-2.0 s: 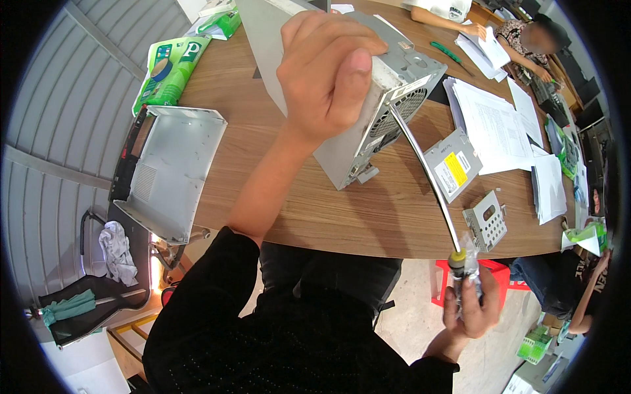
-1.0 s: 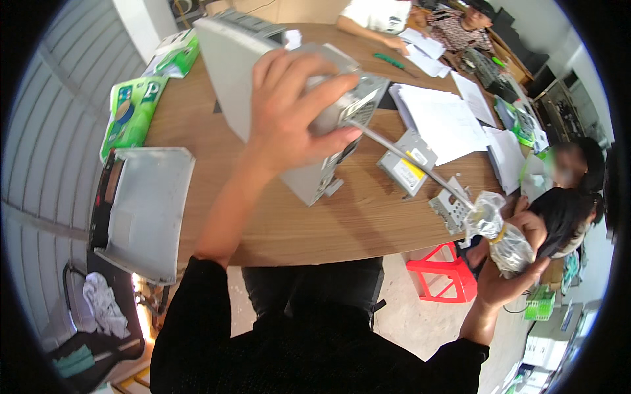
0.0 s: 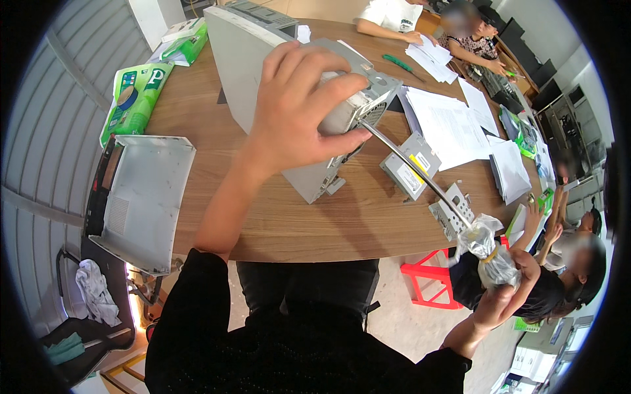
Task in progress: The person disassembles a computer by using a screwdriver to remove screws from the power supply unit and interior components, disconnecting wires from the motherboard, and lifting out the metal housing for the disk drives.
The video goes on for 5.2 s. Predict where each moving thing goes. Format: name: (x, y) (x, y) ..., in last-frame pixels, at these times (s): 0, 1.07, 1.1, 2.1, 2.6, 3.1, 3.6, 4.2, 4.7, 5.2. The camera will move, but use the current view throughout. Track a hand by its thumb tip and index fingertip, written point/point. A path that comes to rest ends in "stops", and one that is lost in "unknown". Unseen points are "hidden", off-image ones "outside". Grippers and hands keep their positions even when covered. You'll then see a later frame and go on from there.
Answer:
long screwdriver with plastic-wrapped handle: (459, 216) (465, 204) (466, 207) (468, 211) (460, 212) (454, 206) (459, 205) (457, 206) (458, 208) (452, 202)
grey computer case: (301, 98) (302, 100) (305, 100) (316, 103) stops
left hand: (361, 130)/(362, 83) (357, 129)/(358, 80) (359, 129)/(360, 81) (345, 122)/(363, 111) (347, 119)/(356, 114) (343, 124)/(358, 108) (345, 120)/(361, 108) (346, 119)/(362, 112) (345, 118)/(357, 111) (345, 118)/(356, 112)
right hand: (507, 291)/(527, 251) (506, 280)/(535, 239) (505, 281)/(537, 244) (500, 276)/(542, 257) (500, 283)/(536, 244) (484, 268)/(530, 248) (501, 272)/(529, 238) (492, 265)/(527, 235) (492, 274)/(539, 240) (501, 270)/(522, 235)

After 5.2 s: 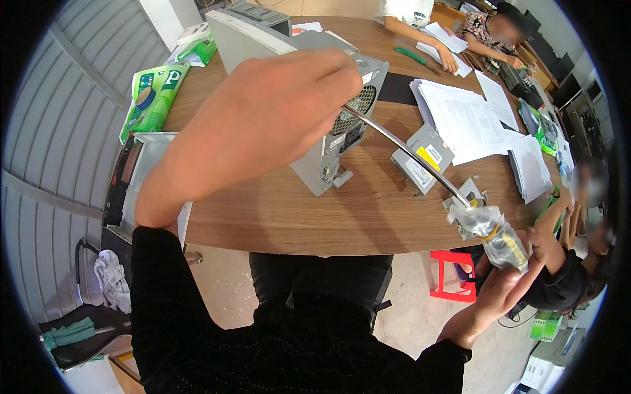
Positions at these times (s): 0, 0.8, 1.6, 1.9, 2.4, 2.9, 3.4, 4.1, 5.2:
long screwdriver with plastic-wrapped handle: (457, 195) (448, 206) (434, 215) (415, 233) (413, 223) (395, 224) (395, 225) (388, 241) (407, 232)
grey computer case: (308, 94) (322, 83) (320, 104) (321, 104) (321, 104) (322, 114) stops
left hand: (330, 106)/(336, 98) (323, 106)/(339, 96) (309, 110)/(320, 101) (255, 159)/(249, 153) (269, 193)/(264, 183) (310, 158)/(332, 126) (286, 139)/(307, 131) (316, 161)/(325, 140) (306, 140)/(322, 128)
right hand: (508, 273)/(536, 235) (475, 267)/(511, 254) (460, 257)/(473, 242) (454, 270)/(461, 248) (451, 268)/(460, 246) (431, 270)/(446, 251) (436, 269)/(445, 249) (448, 289)/(427, 268) (440, 286)/(472, 268)

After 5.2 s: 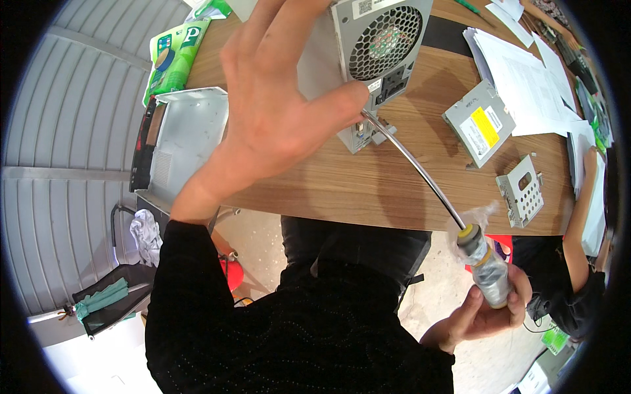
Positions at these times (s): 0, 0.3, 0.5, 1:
long screwdriver with plastic-wrapped handle: (456, 217) (443, 218) (442, 222) (449, 217)
left hand: (333, 87)/(351, 71) (352, 110)/(348, 85) (351, 108)/(346, 83) (345, 102)/(349, 75)
right hand: (478, 293)/(517, 281) (474, 297)/(518, 286) (460, 305)/(522, 294) (472, 296)/(519, 276)

